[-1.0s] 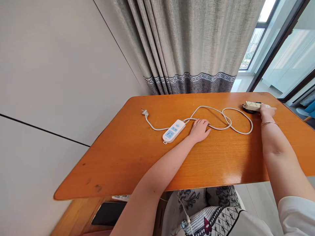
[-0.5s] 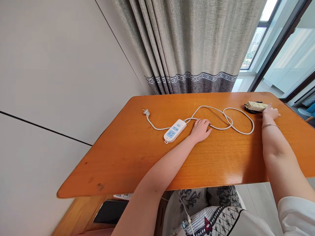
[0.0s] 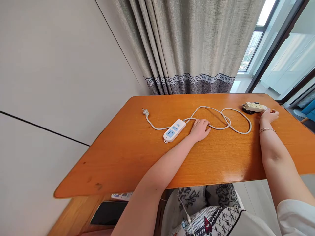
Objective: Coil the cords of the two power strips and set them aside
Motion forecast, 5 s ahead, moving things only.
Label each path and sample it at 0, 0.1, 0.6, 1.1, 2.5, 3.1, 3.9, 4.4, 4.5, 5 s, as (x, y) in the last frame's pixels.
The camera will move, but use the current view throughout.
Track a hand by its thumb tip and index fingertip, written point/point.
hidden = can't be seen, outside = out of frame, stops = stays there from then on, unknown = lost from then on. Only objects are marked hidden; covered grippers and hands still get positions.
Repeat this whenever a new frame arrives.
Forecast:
white power strip with blue sockets and white cord: (175, 130) (175, 130) (171, 132) (157, 132) (168, 110) (195, 121) (188, 144) (190, 133) (188, 131) (157, 117)
left hand: (209, 129)/(210, 125) (209, 129)/(210, 125) (209, 128)/(210, 127) (186, 93)/(188, 99) (150, 74)/(163, 88) (200, 101)/(198, 110) (186, 90)/(182, 114) (153, 81)/(157, 98) (142, 79)/(149, 96) (65, 78)/(68, 86)

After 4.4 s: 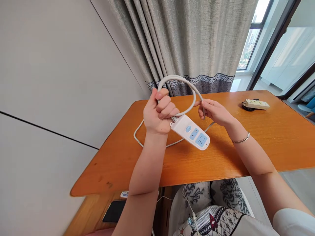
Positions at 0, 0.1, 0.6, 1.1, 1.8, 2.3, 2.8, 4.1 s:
white power strip with blue sockets and white cord: (191, 132) (189, 130) (159, 118) (163, 122) (188, 136) (195, 136) (193, 137) (198, 129)
left hand: (153, 84)/(158, 99) (144, 82)/(150, 98) (78, 86)/(81, 93) (70, 85)/(83, 100) (158, 85)/(164, 105) (179, 90)/(180, 108) (187, 91)/(185, 112) (203, 108)/(203, 108)
right hand: (198, 101)/(193, 108) (196, 106)/(191, 112) (217, 96)/(216, 100) (215, 102)/(217, 95) (199, 112)/(193, 90) (206, 94)/(202, 99) (212, 89)/(202, 102) (215, 86)/(213, 100)

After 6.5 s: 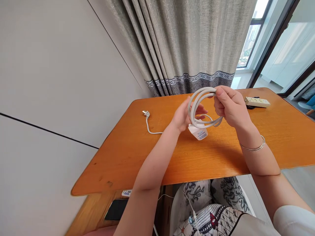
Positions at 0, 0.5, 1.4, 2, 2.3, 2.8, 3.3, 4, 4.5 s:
white power strip with blue sockets and white cord: (198, 130) (194, 133) (197, 129) (189, 137) (183, 143) (184, 135) (189, 135) (193, 134) (195, 128)
left hand: (193, 95)/(202, 109) (197, 107)/(199, 107) (192, 96)/(192, 91) (200, 108)/(194, 108) (201, 112)/(192, 117) (200, 106)/(195, 110) unknown
right hand: (215, 86)/(214, 100) (219, 83)/(215, 96) (210, 87)/(210, 99) (199, 106)/(198, 93) (205, 107)/(190, 92) (198, 108)/(204, 106) (210, 85)/(206, 106) (218, 87)/(216, 104) (226, 76)/(221, 98)

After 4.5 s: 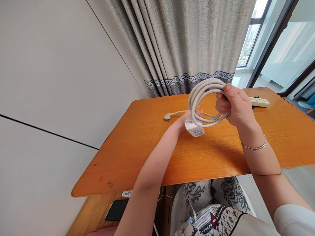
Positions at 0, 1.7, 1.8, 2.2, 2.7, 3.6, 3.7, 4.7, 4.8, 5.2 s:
white power strip with blue sockets and white cord: (194, 128) (186, 137) (186, 137) (188, 134) (191, 133) (194, 135) (194, 135) (193, 129) (191, 127) (188, 127)
left hand: (202, 109)/(201, 108) (199, 105)/(197, 92) (200, 105)/(197, 92) (197, 103)/(196, 94) unknown
right hand: (224, 76)/(220, 98) (195, 106)/(198, 84) (196, 105)/(198, 82) (196, 105)/(201, 103) (206, 93)/(202, 101) (204, 94)/(200, 97) (206, 96)/(201, 100) (207, 96)/(194, 94) (201, 105)/(188, 102) (195, 140)/(190, 133)

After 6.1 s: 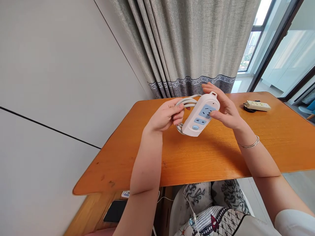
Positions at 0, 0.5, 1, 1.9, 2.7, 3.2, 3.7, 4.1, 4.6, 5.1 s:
white power strip with blue sockets and white cord: (201, 115) (203, 108) (205, 103) (199, 108) (187, 99) (189, 101) (189, 100) (190, 100) (190, 98) (189, 97)
left hand: (190, 105)/(190, 107) (191, 96)/(188, 103) (192, 98)/(192, 100) (200, 112)/(195, 102) (187, 100)/(183, 97) (190, 102)/(186, 97) (190, 101)/(186, 97) (191, 101)/(187, 97) (189, 98)/(185, 97) (188, 97)/(183, 98)
right hand: (208, 114)/(200, 91) (205, 103)/(198, 107) (206, 98)/(202, 100) (204, 101)/(200, 107) (202, 105)/(199, 104) (204, 102)/(202, 100) (205, 102)/(201, 100) (207, 102)/(203, 99) (207, 101)/(204, 98) (203, 100)/(203, 99)

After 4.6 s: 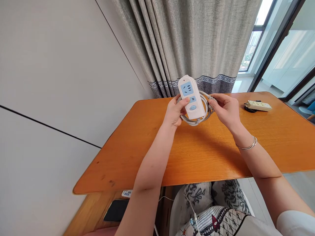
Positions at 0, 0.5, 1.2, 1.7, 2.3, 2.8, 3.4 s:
white power strip with blue sockets and white cord: (191, 98) (190, 97) (192, 98) (194, 99) (212, 109) (266, 127) (270, 124)
left hand: (191, 97)/(187, 96) (190, 96)/(184, 97) (192, 98)/(187, 95) (196, 100)/(187, 95) (214, 114)/(206, 105) (221, 134)/(218, 126) (218, 134)/(218, 130)
right hand: (208, 101)/(206, 98) (205, 100)/(204, 99) (201, 108)/(206, 99) (203, 107)/(204, 99) (214, 116)/(216, 109) (267, 128)/(268, 127) (277, 124)/(276, 122)

